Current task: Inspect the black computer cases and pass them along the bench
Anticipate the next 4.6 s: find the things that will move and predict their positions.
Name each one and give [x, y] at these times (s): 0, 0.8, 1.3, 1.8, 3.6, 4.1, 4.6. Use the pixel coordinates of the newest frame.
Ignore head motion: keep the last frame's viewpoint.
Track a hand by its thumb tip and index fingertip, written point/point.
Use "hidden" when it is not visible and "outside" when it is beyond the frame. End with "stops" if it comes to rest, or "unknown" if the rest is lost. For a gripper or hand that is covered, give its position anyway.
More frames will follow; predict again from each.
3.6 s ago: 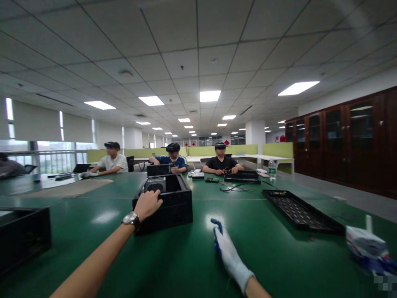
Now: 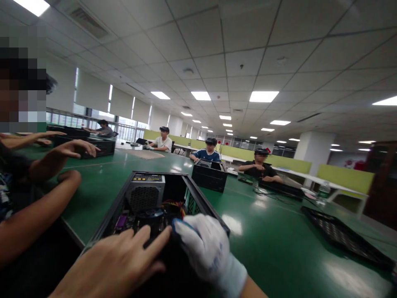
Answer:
open black computer case: [158, 232] [107, 179] stops
open black computer case: [209, 175] [213, 175] [212, 175] [216, 189] [211, 228] [209, 227] [178, 233]
left hand: [149, 243]/[165, 221] [213, 182]/[215, 171] [214, 172]/[211, 170] [219, 184]/[211, 185] [186, 243]/[216, 225] [183, 287]/[189, 274] [160, 277]/[167, 248]
right hand: [183, 233]/[173, 222] [237, 228]/[228, 220] [238, 234]/[231, 220] [254, 211]/[248, 211] [213, 227]/[207, 222] unknown

